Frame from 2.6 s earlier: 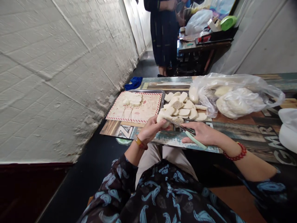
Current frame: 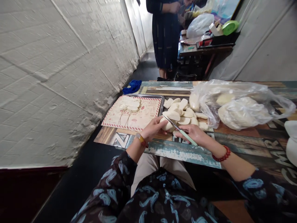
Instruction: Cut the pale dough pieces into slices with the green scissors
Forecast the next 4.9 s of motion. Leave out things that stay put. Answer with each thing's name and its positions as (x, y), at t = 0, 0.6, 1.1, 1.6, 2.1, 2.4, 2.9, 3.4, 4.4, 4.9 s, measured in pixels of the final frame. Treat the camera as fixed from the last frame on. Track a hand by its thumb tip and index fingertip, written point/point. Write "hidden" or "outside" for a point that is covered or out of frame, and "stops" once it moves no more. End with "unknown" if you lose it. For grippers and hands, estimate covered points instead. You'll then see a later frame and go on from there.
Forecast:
green-handled scissors: (180, 130) (186, 139) (187, 145) (184, 142) (180, 142) (179, 141) (180, 142) (181, 141) (182, 140) (182, 138)
partly cut pale dough piece: (167, 123) (160, 126) (156, 130) (155, 131) (155, 132) (155, 131) (154, 129) (159, 130) (162, 131) (164, 130)
left hand: (170, 121)/(171, 122) (161, 130)/(162, 124) (156, 133)/(158, 128) (157, 136)/(159, 130) (158, 137)/(160, 131) (156, 136)/(159, 131) (157, 134)/(159, 130) (161, 136)/(162, 131) (163, 133)/(165, 133) (167, 130)/(168, 133)
right hand: (174, 135)/(176, 136) (184, 151)/(182, 134) (186, 158)/(183, 140) (184, 155)/(181, 138) (180, 154)/(178, 139) (180, 154)/(178, 138) (180, 154)/(176, 138) (180, 154)/(177, 138) (180, 151)/(177, 138) (178, 147)/(175, 137)

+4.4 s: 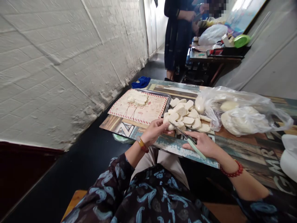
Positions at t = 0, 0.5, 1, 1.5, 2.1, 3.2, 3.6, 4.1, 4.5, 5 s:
green-handled scissors: (185, 136) (185, 134) (185, 131) (190, 125) (198, 128) (187, 135) (188, 135) (186, 134) (188, 134) (187, 132)
partly cut pale dough piece: (169, 123) (171, 122) (173, 119) (180, 114) (175, 112) (171, 119) (170, 120) (169, 120) (172, 119) (173, 120)
left hand: (171, 124)/(171, 126) (174, 122)/(174, 126) (176, 120)/(175, 124) (184, 114)/(180, 118) (177, 111)/(174, 113) (173, 121)/(171, 121) (173, 121)/(171, 123) (173, 121)/(170, 123) (174, 121)/(171, 123) (175, 120)/(172, 123)
right hand: (182, 145)/(180, 133) (181, 140)/(178, 133) (181, 138)/(180, 133) (186, 129)/(185, 128) (193, 133)/(190, 125) (182, 145)/(181, 132) (183, 145)/(181, 139) (183, 142)/(182, 140) (183, 143)/(182, 136) (183, 139)/(181, 134)

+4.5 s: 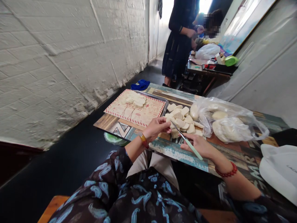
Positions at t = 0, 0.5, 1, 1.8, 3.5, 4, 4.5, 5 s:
green-handled scissors: (184, 138) (184, 136) (190, 136) (186, 117) (228, 118) (258, 107) (264, 111) (245, 96)
partly cut pale dough piece: (171, 123) (172, 123) (175, 124) (179, 103) hidden hidden hidden hidden
clear plastic bag of dough buns: (226, 120) (226, 120) (226, 120) (226, 120) (224, 111) (214, 116) (222, 109) (229, 105)
left hand: (174, 124)/(170, 126) (175, 123)/(170, 126) (180, 125)/(174, 127) (182, 102)/(178, 107) (218, 105)/(219, 106) (223, 103)/(220, 105) (229, 103)/(223, 104) (218, 91)/(212, 93)
right hand: (179, 146)/(178, 139) (180, 142)/(177, 137) (183, 145)/(182, 140) (182, 117)/(180, 119) (229, 114)/(219, 122) (261, 104)/(250, 109) (267, 106)/(254, 111) (245, 93)/(236, 95)

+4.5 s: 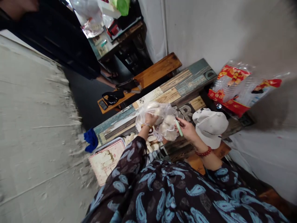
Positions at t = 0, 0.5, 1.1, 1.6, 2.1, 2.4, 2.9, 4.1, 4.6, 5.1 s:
green-handled scissors: (177, 123) (158, 132) (157, 121) (138, 133) (144, 145) (149, 154) (149, 178) (145, 180) (146, 180) (149, 176)
large pale dough bun: hidden (141, 137) (120, 167) (112, 182) (116, 180) (120, 181) (123, 191) (123, 187) (125, 186) (125, 185)
clear plastic bag of dough buns: (159, 121) (159, 128) (160, 126) (177, 119) stops
left hand: (158, 116)/(156, 118) (141, 141)/(141, 133) (114, 171)/(123, 160) (103, 186)/(114, 172) (108, 188)/(118, 167) (118, 186)/(120, 170) (121, 192)/(123, 177) (122, 188)/(125, 176) (124, 187)/(128, 173) (121, 188)/(127, 173)
right hand: (174, 125)/(174, 118) (154, 137)/(154, 126) (153, 125)/(157, 118) (134, 136)/(137, 132) unknown

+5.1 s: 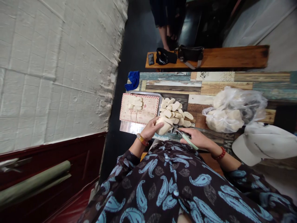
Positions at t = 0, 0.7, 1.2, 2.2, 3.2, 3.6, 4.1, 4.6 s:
green-handled scissors: (181, 134) (177, 130) (179, 129) (187, 133) (190, 134) (189, 133) (187, 133) (187, 133)
large pale dough bun: (163, 125) (165, 126) (169, 124) (168, 122) (172, 125) (171, 125) stops
left hand: (164, 124)/(166, 119) (168, 125)/(169, 123) (172, 122)/(172, 122) (170, 124)/(169, 116) (177, 128)/(176, 121) (175, 126)/(174, 121) (173, 125)/(173, 120) (169, 123)/(171, 120)
right hand: (180, 141)/(177, 131) (176, 137)/(173, 129) (177, 133)/(175, 130) (185, 142)/(182, 129) (188, 144)/(183, 130) (188, 141)/(184, 133) (186, 140)/(183, 133) (186, 143)/(181, 130)

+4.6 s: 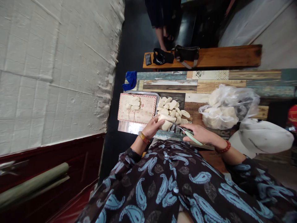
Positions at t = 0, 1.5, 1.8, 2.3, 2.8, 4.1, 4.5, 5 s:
green-handled scissors: (183, 130) (177, 127) (177, 127) (178, 127) (174, 124) (181, 132) stops
right hand: (183, 139)/(178, 128) (175, 132)/(173, 128) (174, 130)/(173, 128) (175, 131)/(174, 129) (171, 127)/(172, 128) (179, 141)/(175, 127) (179, 141)/(175, 128) (179, 138)/(176, 131)

